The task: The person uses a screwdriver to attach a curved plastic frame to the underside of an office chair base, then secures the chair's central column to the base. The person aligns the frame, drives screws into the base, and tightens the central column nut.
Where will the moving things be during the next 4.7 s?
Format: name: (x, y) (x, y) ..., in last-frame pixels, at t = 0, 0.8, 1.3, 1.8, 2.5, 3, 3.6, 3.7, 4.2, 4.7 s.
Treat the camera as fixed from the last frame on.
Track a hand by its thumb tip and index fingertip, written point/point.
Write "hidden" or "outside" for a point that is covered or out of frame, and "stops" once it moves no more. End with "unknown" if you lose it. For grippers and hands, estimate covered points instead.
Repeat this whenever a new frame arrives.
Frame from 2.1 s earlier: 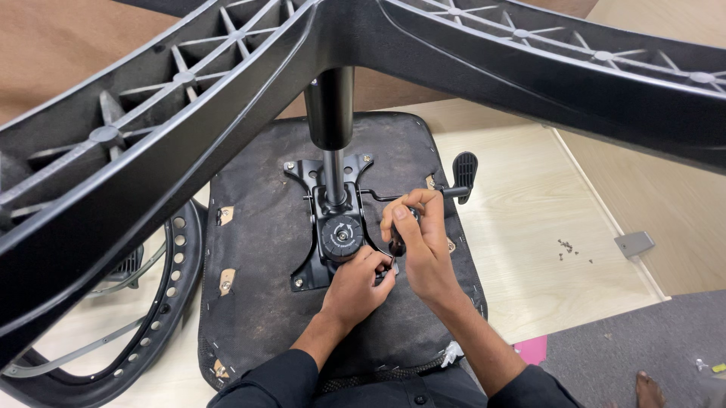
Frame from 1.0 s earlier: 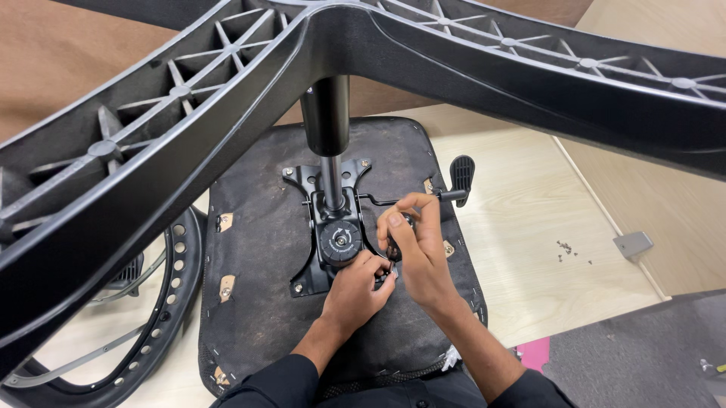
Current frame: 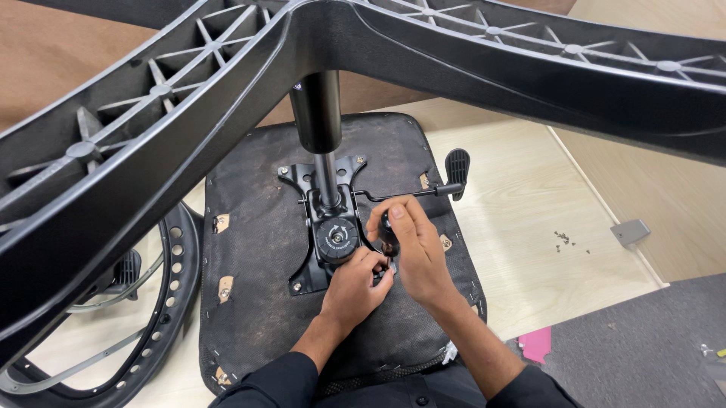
right hand: (397, 209)/(378, 220) (403, 212)/(383, 219) (408, 205)/(383, 218) (401, 212)/(383, 225) (396, 210)/(391, 210) (404, 209)/(389, 209) (402, 207)/(391, 212) (400, 206)/(387, 212) (405, 202)/(390, 211) (401, 206)/(394, 211)

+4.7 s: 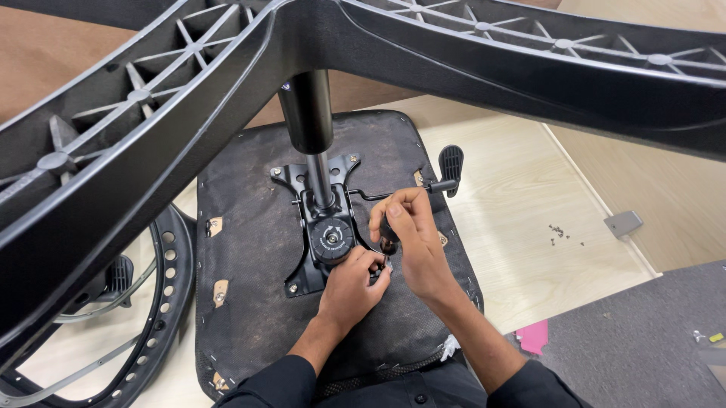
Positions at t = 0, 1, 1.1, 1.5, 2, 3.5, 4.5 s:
right hand: (396, 203)/(389, 208) (406, 197)/(380, 210) (401, 206)/(386, 204) (406, 197)/(382, 210) (404, 198)/(378, 209) (411, 197)/(380, 207) (392, 204)/(389, 207)

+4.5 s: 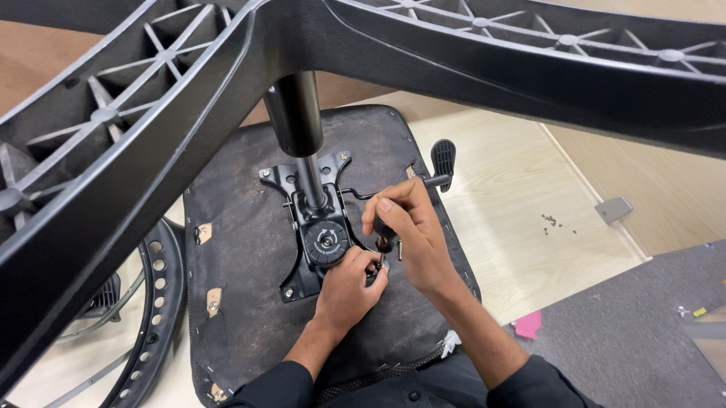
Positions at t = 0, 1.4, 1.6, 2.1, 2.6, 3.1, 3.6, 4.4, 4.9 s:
right hand: (388, 202)/(385, 205) (391, 193)/(376, 201) (396, 192)/(371, 206) (391, 194)/(367, 210) (389, 200)/(371, 202) (394, 195)/(371, 210) (383, 200)/(367, 209) (393, 196)/(374, 205) (390, 196)/(365, 208)

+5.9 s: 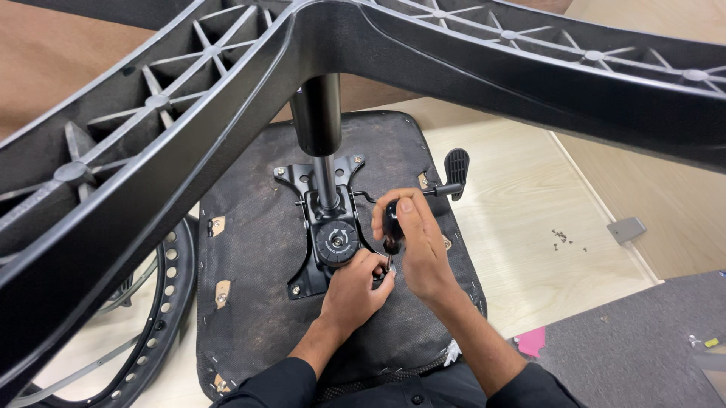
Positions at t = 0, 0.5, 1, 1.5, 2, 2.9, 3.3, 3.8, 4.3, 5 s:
right hand: (405, 200)/(382, 209) (418, 195)/(387, 211) (413, 193)/(384, 208) (397, 192)/(391, 199) (390, 197)/(387, 198) (405, 192)/(389, 202) (403, 195)/(401, 193) (403, 197)/(394, 200) (407, 199)/(391, 200) (385, 202)/(384, 205)

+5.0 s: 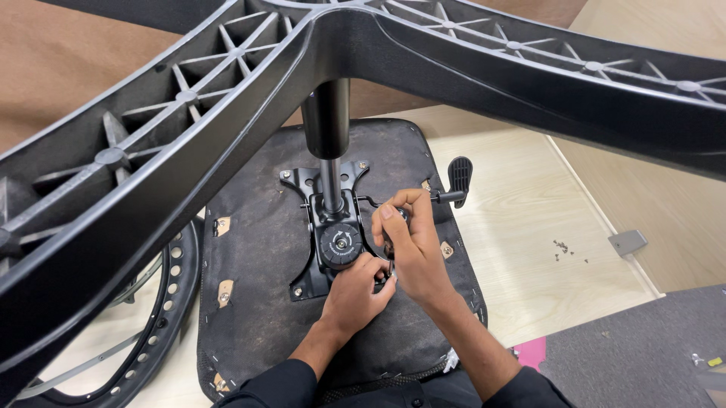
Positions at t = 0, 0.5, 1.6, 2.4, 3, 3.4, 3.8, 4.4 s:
right hand: (390, 207)/(388, 210) (408, 203)/(394, 205) (411, 201)/(385, 213) (413, 201)/(387, 209) (412, 202)/(381, 213) (391, 209)/(378, 216) (415, 197)/(382, 208) (414, 199)/(390, 214)

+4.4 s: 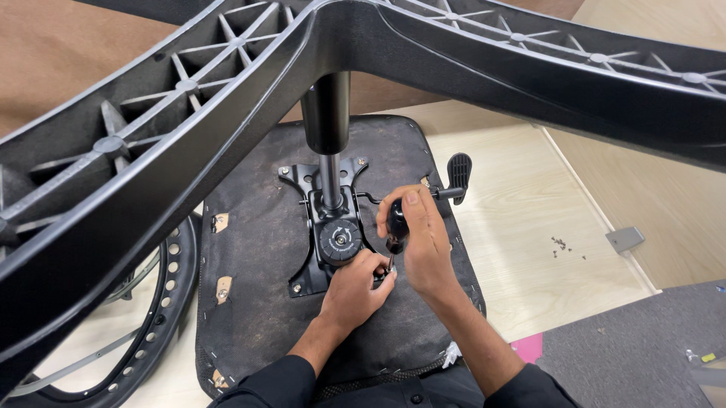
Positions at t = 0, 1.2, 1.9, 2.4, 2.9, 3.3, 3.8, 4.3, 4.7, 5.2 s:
right hand: (413, 194)/(389, 209) (414, 192)/(385, 207) (415, 193)/(387, 206) (407, 196)/(388, 205) (407, 197)/(397, 201) (413, 204)/(407, 195) (414, 196)/(387, 202) (417, 196)/(392, 200) (411, 191)/(405, 193) (398, 205)/(395, 202)

